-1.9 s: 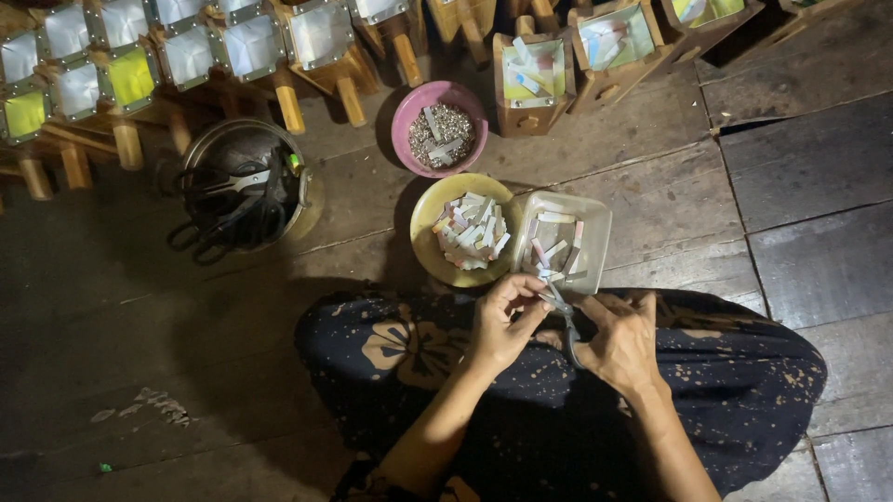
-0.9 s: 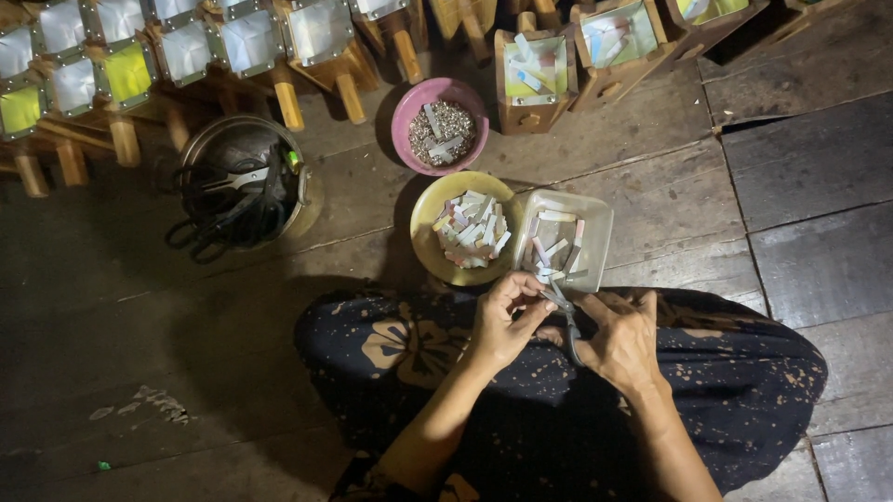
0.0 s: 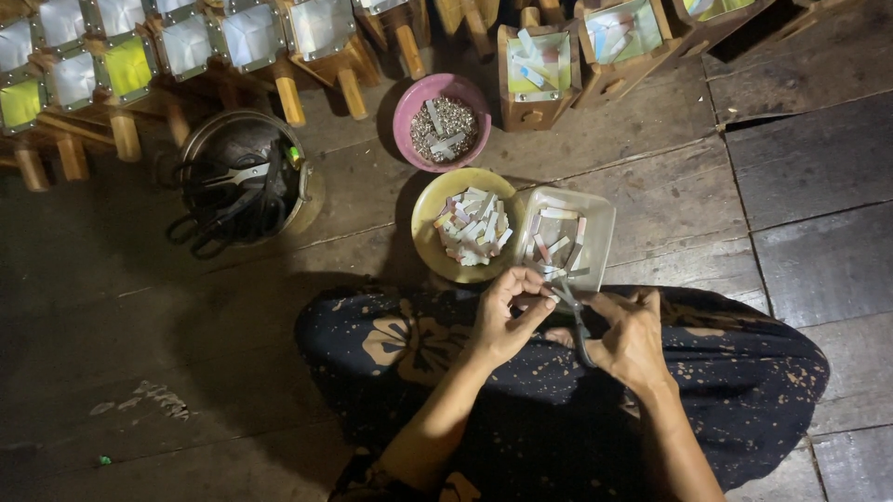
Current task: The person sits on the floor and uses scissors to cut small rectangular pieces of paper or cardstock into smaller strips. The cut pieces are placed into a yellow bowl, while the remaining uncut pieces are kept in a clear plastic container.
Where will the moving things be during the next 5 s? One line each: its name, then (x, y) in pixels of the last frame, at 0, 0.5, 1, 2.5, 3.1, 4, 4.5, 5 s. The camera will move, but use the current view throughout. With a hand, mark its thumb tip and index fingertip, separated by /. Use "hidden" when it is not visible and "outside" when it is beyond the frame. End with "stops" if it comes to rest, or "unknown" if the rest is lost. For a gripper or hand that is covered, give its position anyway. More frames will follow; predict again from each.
dark-handled metal scissors: (575, 310) (572, 314) (571, 313) (621, 300) (600, 293) (592, 300) stops
left hand: (553, 302)/(541, 283) (552, 306)/(543, 286) (551, 307)/(542, 289) (593, 277)/(601, 263) (563, 284)/(568, 280) (581, 298)/(582, 291) (582, 301)/(580, 300) (582, 300)/(577, 300)
right hand: (565, 343)/(578, 309) (579, 341)/(576, 312) (584, 344)/(576, 312) (604, 315)/(621, 283) (586, 321)/(601, 285) (589, 326)/(600, 291) (584, 324)/(598, 288) (588, 324)/(594, 287)

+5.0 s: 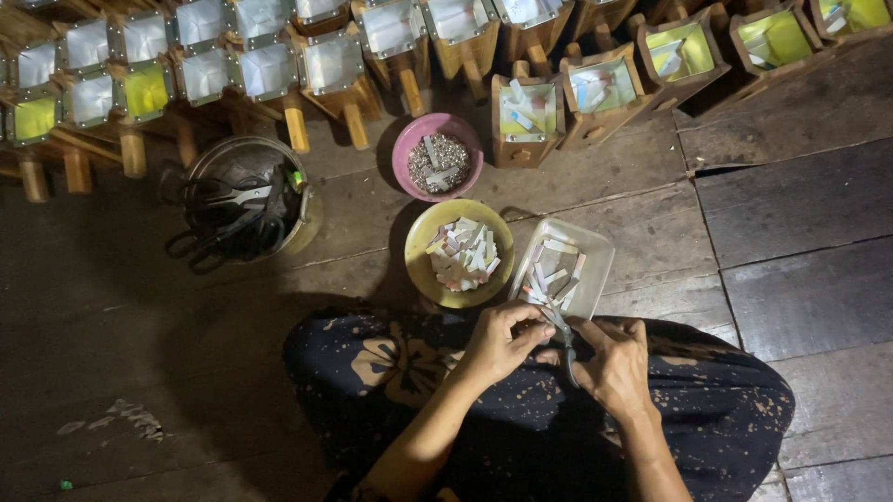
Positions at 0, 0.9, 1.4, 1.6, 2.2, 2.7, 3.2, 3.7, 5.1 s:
left hand: (554, 330)/(550, 330) (547, 319)/(549, 299) (547, 324)/(547, 303) (547, 325)/(545, 303) (541, 310)/(533, 300) (544, 316)/(540, 298) (551, 328)/(543, 303) stops
right hand: (561, 354)/(567, 319) (560, 364)/(570, 334) (563, 364)/(568, 328) (566, 367)/(568, 330) (549, 363)/(558, 338) (552, 358)/(565, 334) stops

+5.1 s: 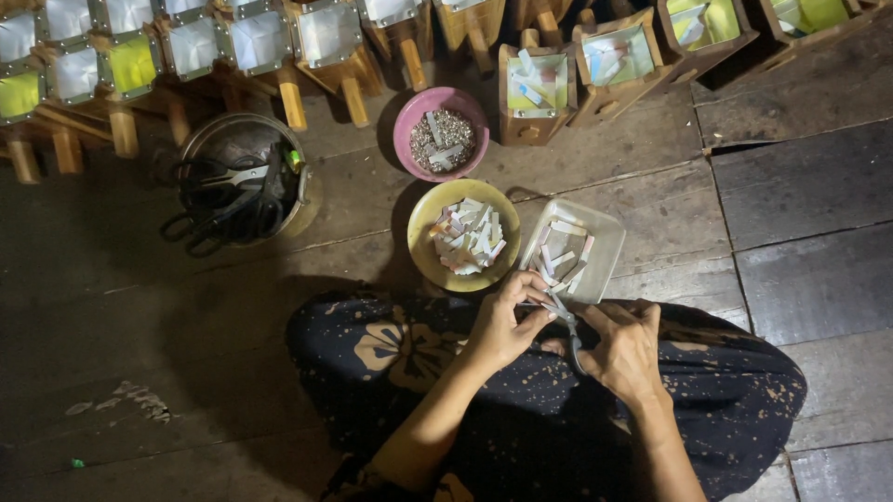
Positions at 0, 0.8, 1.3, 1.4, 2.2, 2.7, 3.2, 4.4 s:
dark-handled metal scissors: (569, 319) (581, 313) (610, 312) (608, 308) (627, 240) (637, 237) (652, 235) hidden
small pale strip: (547, 303) (543, 283) hidden hidden hidden hidden hidden hidden
clear plastic container with a few strips: (573, 250) (573, 250) (568, 231) (565, 229) (524, 229) (546, 240) (574, 229) (574, 229)
left hand: (555, 312)/(547, 289) (538, 289)/(532, 273) (564, 254)/(583, 230) (568, 244)/(565, 232) (522, 243)/(525, 236) (561, 246)/(558, 228) (537, 251)/(561, 221) (558, 244)/(564, 230)
right hand: (573, 351)/(572, 312) (566, 334)/(583, 305) (580, 313)/(595, 290) (578, 308)/(595, 290) (589, 243)/(605, 239) (610, 238)/(631, 218) (620, 234)/(625, 223) outside

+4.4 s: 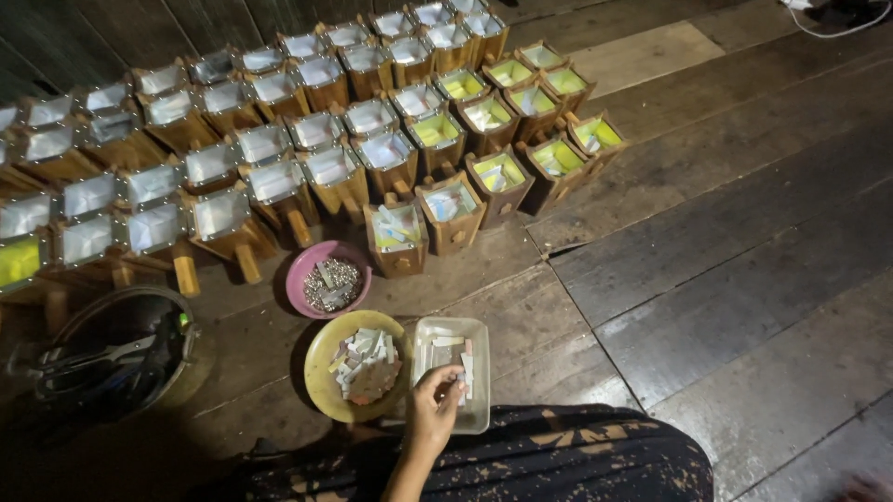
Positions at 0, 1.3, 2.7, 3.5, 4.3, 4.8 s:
small pale strip: (459, 378) (447, 386) (456, 396) (456, 396) (453, 414) (453, 413)
left hand: (461, 385)/(463, 372) (444, 390)/(446, 381) (460, 405)/(451, 393) (459, 405)/(446, 396) (461, 419)/(450, 399) (460, 417)/(447, 400)
right hand: (789, 458)/(786, 455) (873, 428)/(875, 424) (475, 436)/(482, 406) (461, 432)/(471, 406) (488, 449)/(479, 417) (493, 451)/(480, 417)

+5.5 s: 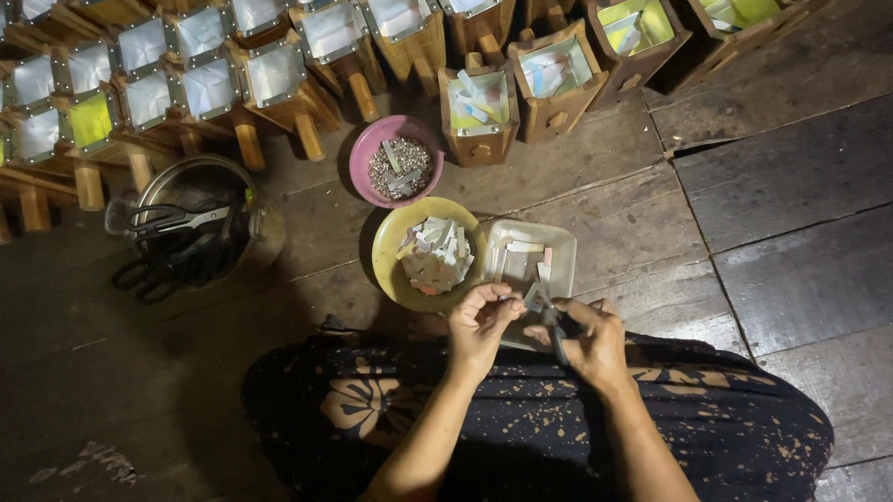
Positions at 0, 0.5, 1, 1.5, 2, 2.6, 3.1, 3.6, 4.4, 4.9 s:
dark-handled metal scissors: (548, 314) (544, 316) (538, 320) (538, 321) (546, 318) (540, 325) (543, 324) outside outside (855, 343)
clear plastic container full of strips: hidden hidden hidden hidden hidden hidden hidden outside outside (798, 265)
left hand: (520, 302)/(510, 292) (519, 304)/(518, 289) (528, 315)/(515, 294) (532, 317)/(516, 302) (527, 314)/(512, 291) (522, 318)/(512, 295) (510, 310)/(502, 298) (439, 288)/(439, 278) (470, 317)/(471, 299) (506, 310)/(492, 286)
right hand: (529, 340)/(543, 315) (526, 344)/(539, 317) (540, 344)/(541, 315) (544, 346)/(542, 318) (534, 346)/(543, 316) (548, 348)/(543, 319) (558, 341)/(554, 319) outside outside (839, 320)/(849, 327)

